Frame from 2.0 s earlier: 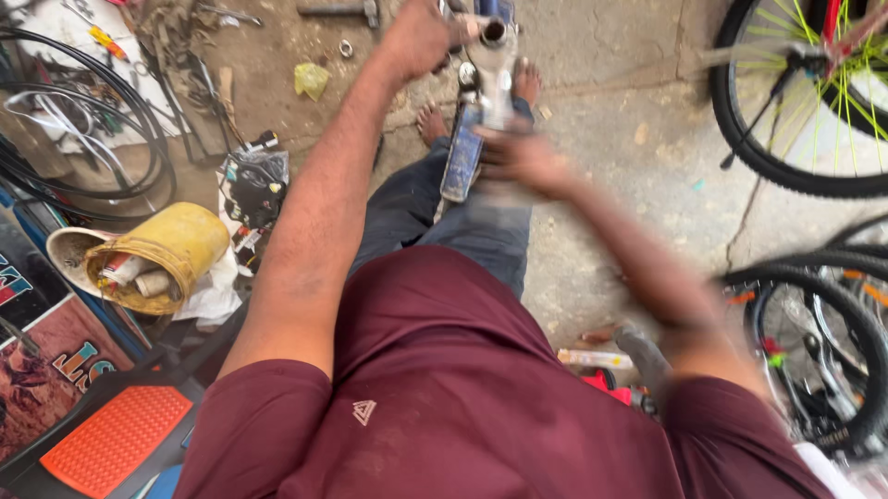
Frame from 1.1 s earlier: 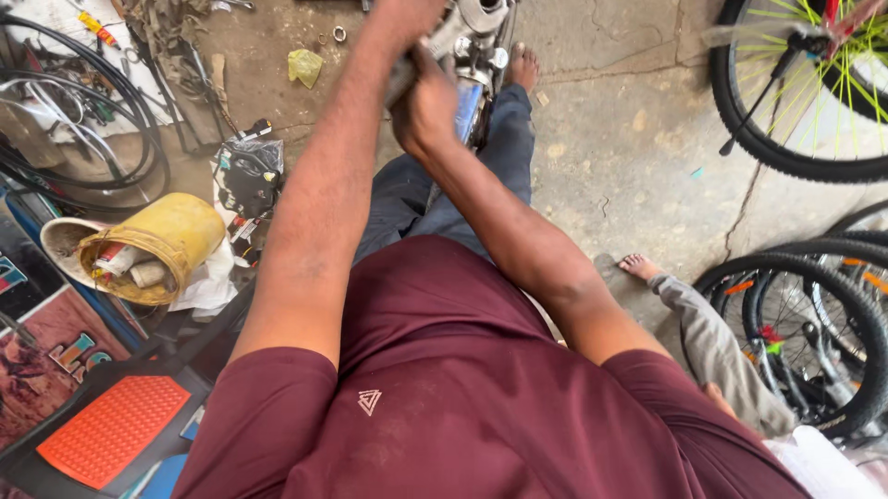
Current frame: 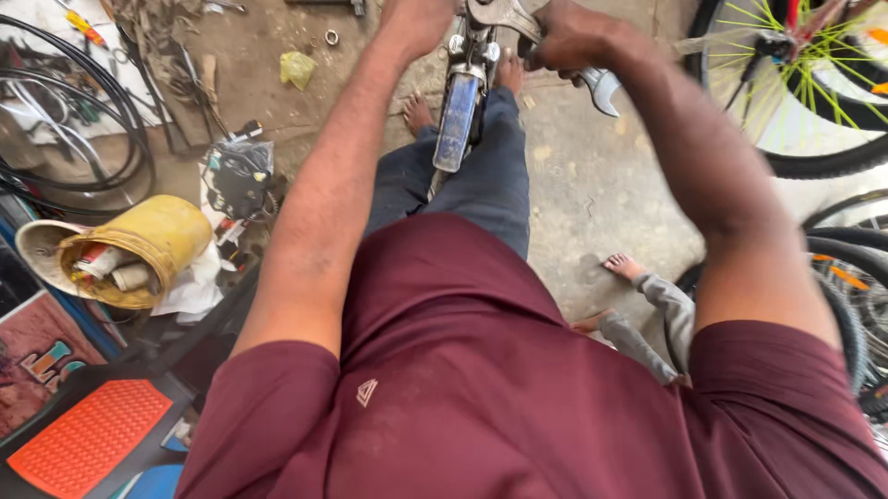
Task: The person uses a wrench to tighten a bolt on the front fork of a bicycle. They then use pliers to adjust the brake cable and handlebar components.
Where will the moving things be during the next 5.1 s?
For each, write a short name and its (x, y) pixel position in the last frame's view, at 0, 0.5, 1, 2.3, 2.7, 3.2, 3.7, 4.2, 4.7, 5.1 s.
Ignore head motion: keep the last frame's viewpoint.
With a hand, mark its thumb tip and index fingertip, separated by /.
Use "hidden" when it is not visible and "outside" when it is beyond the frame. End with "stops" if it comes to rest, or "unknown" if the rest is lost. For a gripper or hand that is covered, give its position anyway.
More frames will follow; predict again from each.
large double open-ended steel wrench: (552, 50) (743, 233) (821, 183) (520, 108) (512, 53) (509, 105) (439, 90) (420, 112) (527, 24) (538, 96)
blue bicycle without handlebars: (479, 28) (361, 52) (361, 52) (361, 52) (361, 52) (361, 52) (369, 11) outside (379, 5) (371, 9)
left hand: (453, 1)/(441, 5) (368, 103)/(363, 102) (361, 126)/(360, 126) outside (74, 131)/(115, 123) (333, 82)/(343, 84) (452, 30)/(434, 28) (446, 21)/(435, 31) (444, 41)/(438, 47) (430, 11)/(430, 32)
right hand: (528, 84)/(535, 79) (599, 171)/(595, 173) (634, 213)/(635, 203) (480, 129)/(487, 68) (482, 44)/outside (515, 63)/(496, 74) (422, 76)/(404, 66) (417, 77)/(410, 83) (530, 40)/(534, 31) (525, 91)/(518, 72)

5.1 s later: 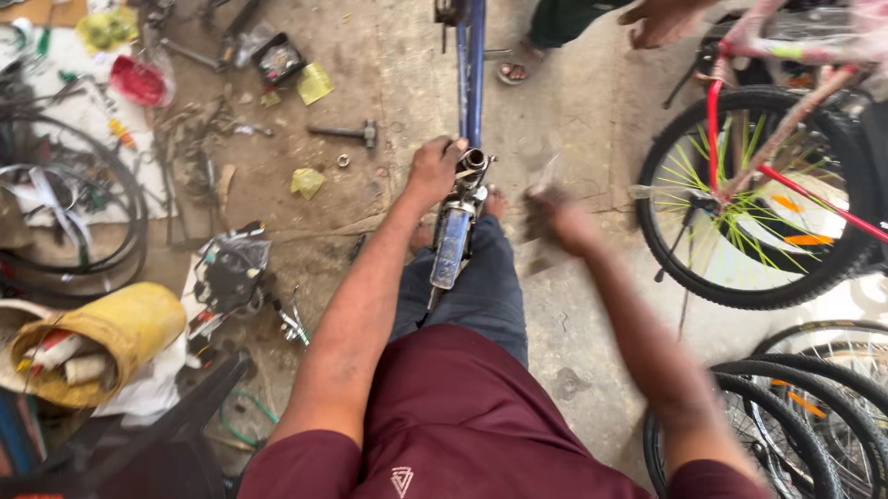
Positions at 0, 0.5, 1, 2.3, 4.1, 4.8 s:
large double open-ended steel wrench: (544, 211) (455, 209) (527, 201) (530, 107) (478, 224) (506, 201)
blue bicycle without handlebars: (469, 152) (485, 165) (466, 156) (472, 138) (434, 165) (426, 169)
left hand: (464, 142)/(460, 156) (473, 146)/(461, 157) (460, 150)/(454, 151) (451, 146)/(446, 150) (454, 155)/(445, 159) (450, 158)/(448, 159)
right hand: (534, 206)/(527, 191) (443, 202)/(438, 195) (497, 188)/(502, 202) (530, 124)/(517, 116) (474, 226)/(463, 202) (487, 193)/(493, 202)

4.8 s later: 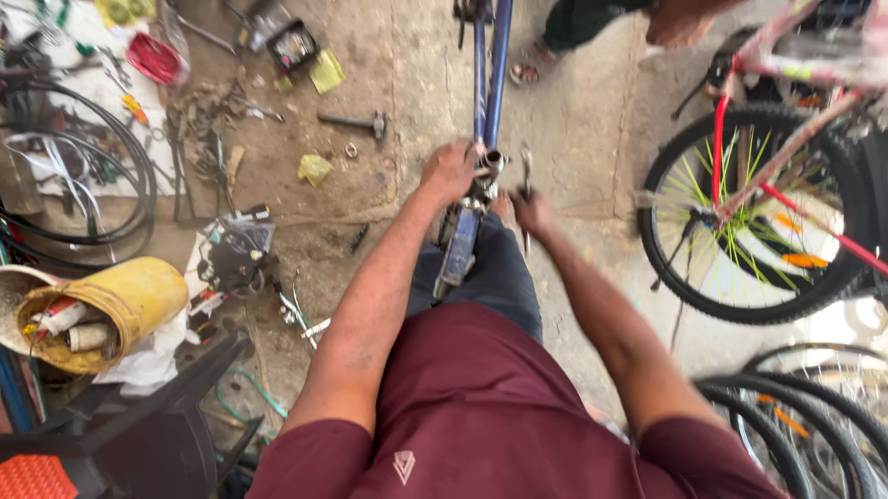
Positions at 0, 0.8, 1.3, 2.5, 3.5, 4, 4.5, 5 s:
large double open-ended steel wrench: (526, 197) (505, 247) (494, 208) (454, 219) (516, 170) (442, 203) (501, 161) (501, 123)
blue bicycle without handlebars: (486, 150) (498, 153) (422, 137) (429, 134) (438, 129) (437, 122) (436, 118) (445, 118)
left hand: (479, 147)/(476, 149) (502, 175)/(497, 169) (443, 165)/(443, 159) (426, 139)/(427, 150) (426, 140)/(428, 131) (430, 134)/(427, 133) (429, 130)/(426, 131) (430, 137)/(433, 121)
right hand: (508, 187)/(513, 196) (492, 225)/(485, 233) (477, 213)/(480, 209) (451, 193)/(445, 204) (501, 170)/(512, 182) (434, 186)/(426, 189) (476, 160)/(482, 156) (501, 124)/(495, 121)

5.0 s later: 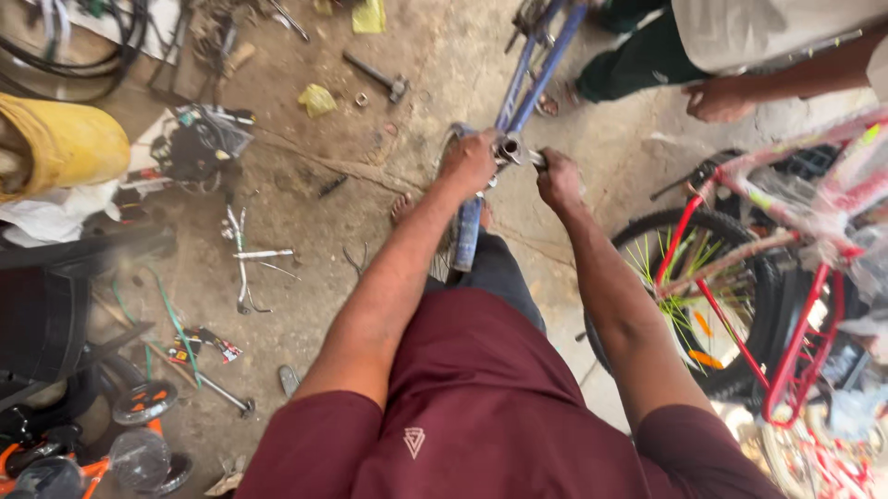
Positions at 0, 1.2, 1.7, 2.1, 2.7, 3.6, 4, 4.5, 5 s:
large double open-ended steel wrench: (544, 161) (516, 207) (559, 138) (585, 125) (472, 214) (561, 116) (568, 179) (473, 203) (517, 201)
right hand: (544, 162)/(540, 156) (504, 201)/(506, 203) (544, 139)/(538, 129) (573, 126)/(573, 123) (477, 200)/(470, 198) (548, 119)/(546, 116) (552, 173)/(562, 180) (485, 183)/(475, 188) (508, 183)/(506, 195)

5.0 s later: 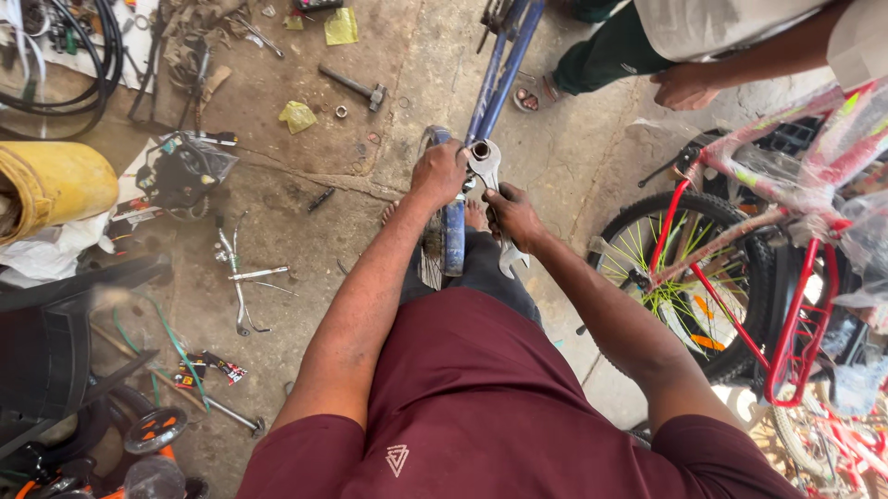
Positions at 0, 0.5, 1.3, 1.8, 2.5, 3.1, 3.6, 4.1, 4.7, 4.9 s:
large double open-ended steel wrench: (497, 208) (593, 67) (593, 310) (542, 230) (452, 216) (496, 219) (535, 104) (558, 136) (461, 216) (449, 203)
blue bicycle without handlebars: (477, 137) (473, 149) (496, 153) (490, 160) (489, 146) (487, 145) (487, 134) (482, 136) stops
left hand: (466, 151)/(460, 154) (465, 157)/(463, 154) (492, 182)/(485, 179) (490, 156)/(472, 164) (473, 151)/(467, 153) (475, 154)/(468, 156) (475, 153)/(464, 150) (462, 152)/(469, 140) (468, 148)/(465, 151) (468, 147)/(462, 149)
right hand: (487, 191)/(486, 203) (567, 61)/(568, 58) (575, 305)/(579, 312) (532, 223)/(536, 228) (456, 202)/(452, 199) (478, 205)/(484, 209) (525, 121)/(524, 121) (542, 141)/(542, 138) (466, 197)/(459, 200) (446, 194)/(440, 192)

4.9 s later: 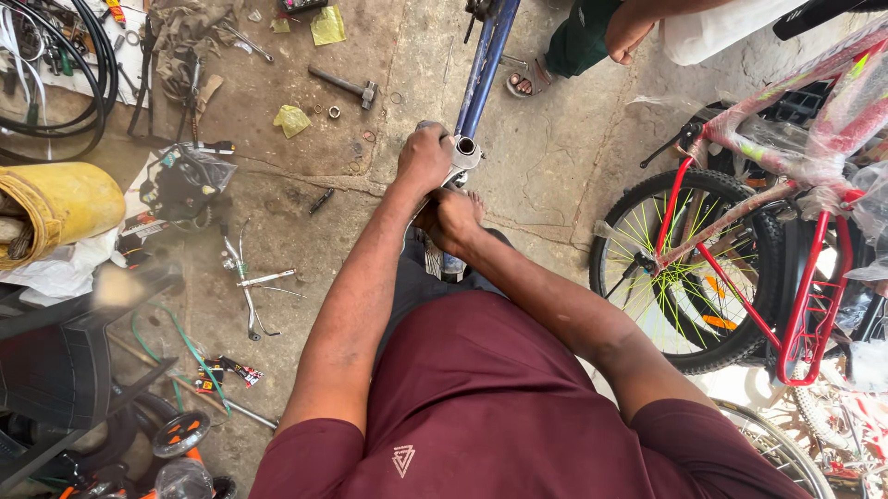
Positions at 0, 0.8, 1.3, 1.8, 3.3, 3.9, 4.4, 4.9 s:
large double open-ended steel wrench: (436, 198) (515, 104) (491, 159) (472, 211) (535, 199) (454, 199) (504, 200) (566, 171)
blue bicycle without handlebars: (465, 133) (465, 121) (467, 126) (465, 129) (470, 125) (485, 129) stops
left hand: (450, 140)/(445, 141) (458, 150)/(448, 136) (458, 149)/(451, 131) (449, 126)/(445, 139) (456, 145)/(453, 132) (471, 137)/(463, 137) (466, 133)/(456, 130) (483, 154)/(482, 147)
right hand: (431, 189)/(426, 188) (508, 114)/(499, 110) (479, 156)/(481, 161) (475, 181)/(464, 191) (522, 189)/(527, 189) (455, 181)/(445, 183) (488, 200)/(491, 189) (546, 165)/(553, 168)

